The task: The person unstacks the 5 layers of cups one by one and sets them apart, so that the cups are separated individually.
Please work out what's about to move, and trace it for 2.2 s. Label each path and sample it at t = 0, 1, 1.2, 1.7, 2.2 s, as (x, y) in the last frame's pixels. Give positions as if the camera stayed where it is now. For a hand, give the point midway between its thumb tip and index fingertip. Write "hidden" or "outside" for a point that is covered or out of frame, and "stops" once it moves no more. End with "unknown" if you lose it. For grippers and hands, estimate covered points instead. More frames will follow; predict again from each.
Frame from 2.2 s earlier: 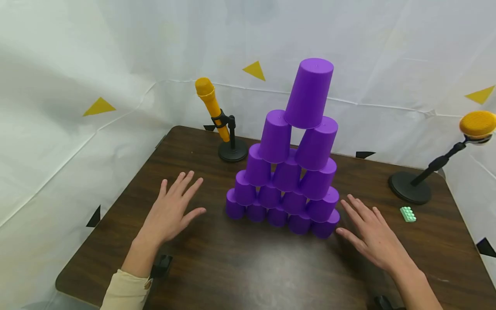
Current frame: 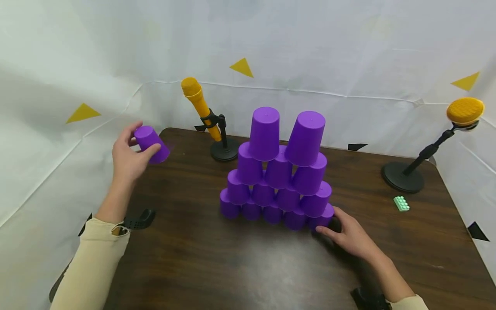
purple plastic cup: (152, 145) (147, 164) (147, 164) (152, 166) (152, 166)
left hand: (157, 133) (150, 158) (151, 157) (166, 111) (264, 123)

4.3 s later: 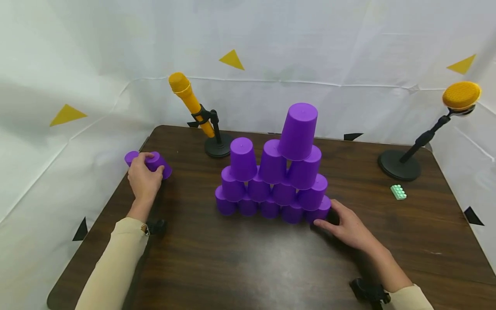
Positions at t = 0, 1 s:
left hand: (164, 160) (224, 113)

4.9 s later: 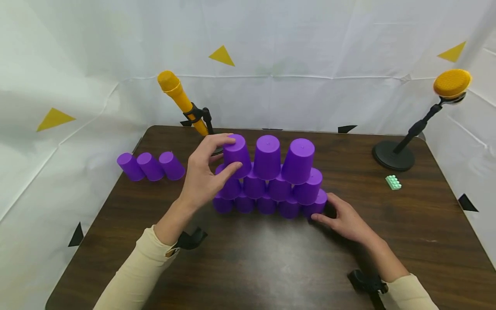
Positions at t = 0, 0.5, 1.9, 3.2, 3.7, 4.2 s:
purple plastic cup: (237, 156) (201, 141) (193, 164) stops
purple plastic cup: (267, 157) (267, 157) (267, 157) (265, 157) (189, 155) (125, 181)
left hand: (240, 154) (204, 138) (196, 159) (271, 155) (189, 153) (129, 174)

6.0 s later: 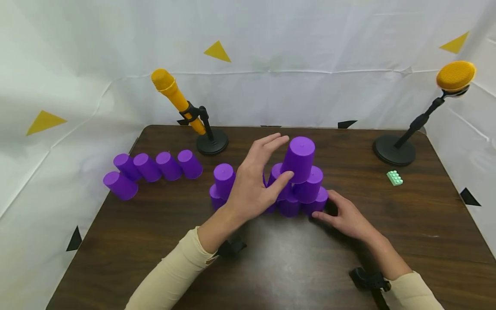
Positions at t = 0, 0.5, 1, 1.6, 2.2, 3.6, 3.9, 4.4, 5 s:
purple plastic cup: (298, 158) (299, 159) (243, 161) (145, 183) (142, 184) (118, 188) stops
purple plastic cup: (224, 179) (224, 179) (224, 179) (224, 179) (224, 179) (224, 179) (225, 180) (211, 179) (162, 181)
left hand: (289, 156) (303, 157) (242, 160) (149, 178) (148, 179) (220, 178) (233, 177) (216, 175) (169, 177)

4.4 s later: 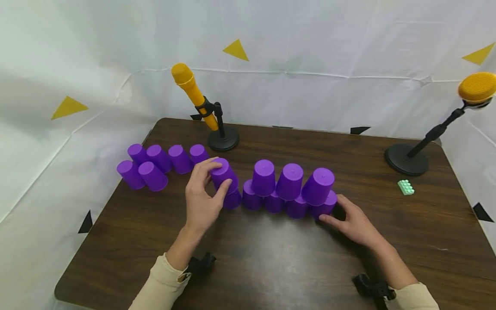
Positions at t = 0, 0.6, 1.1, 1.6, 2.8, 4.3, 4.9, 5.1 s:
purple plastic cup: (224, 175) (175, 174) stops
purple plastic cup: (263, 177) (263, 177) (263, 177) (263, 177) (263, 176) (195, 175) stops
left hand: (229, 171) (181, 170) (180, 172) (176, 168) (269, 174) (201, 170) (199, 166) (213, 159)

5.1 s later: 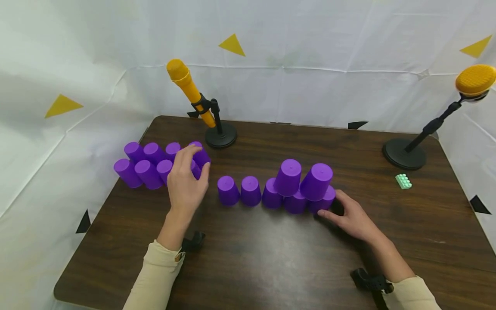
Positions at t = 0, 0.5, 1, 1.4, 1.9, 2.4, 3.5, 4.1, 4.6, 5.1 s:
purple plastic cup: (288, 177) (288, 177) (288, 177) (249, 179) (136, 192) (119, 193) stops
purple plastic cup: (316, 182) (316, 182) (316, 182) (316, 182) (316, 182) (316, 182) (316, 182) (316, 182) (317, 181) (245, 187)
left hand: (211, 157) (291, 175) (294, 176) (251, 178) (140, 187) (123, 188) (182, 171) (313, 181) (320, 181) (247, 187)

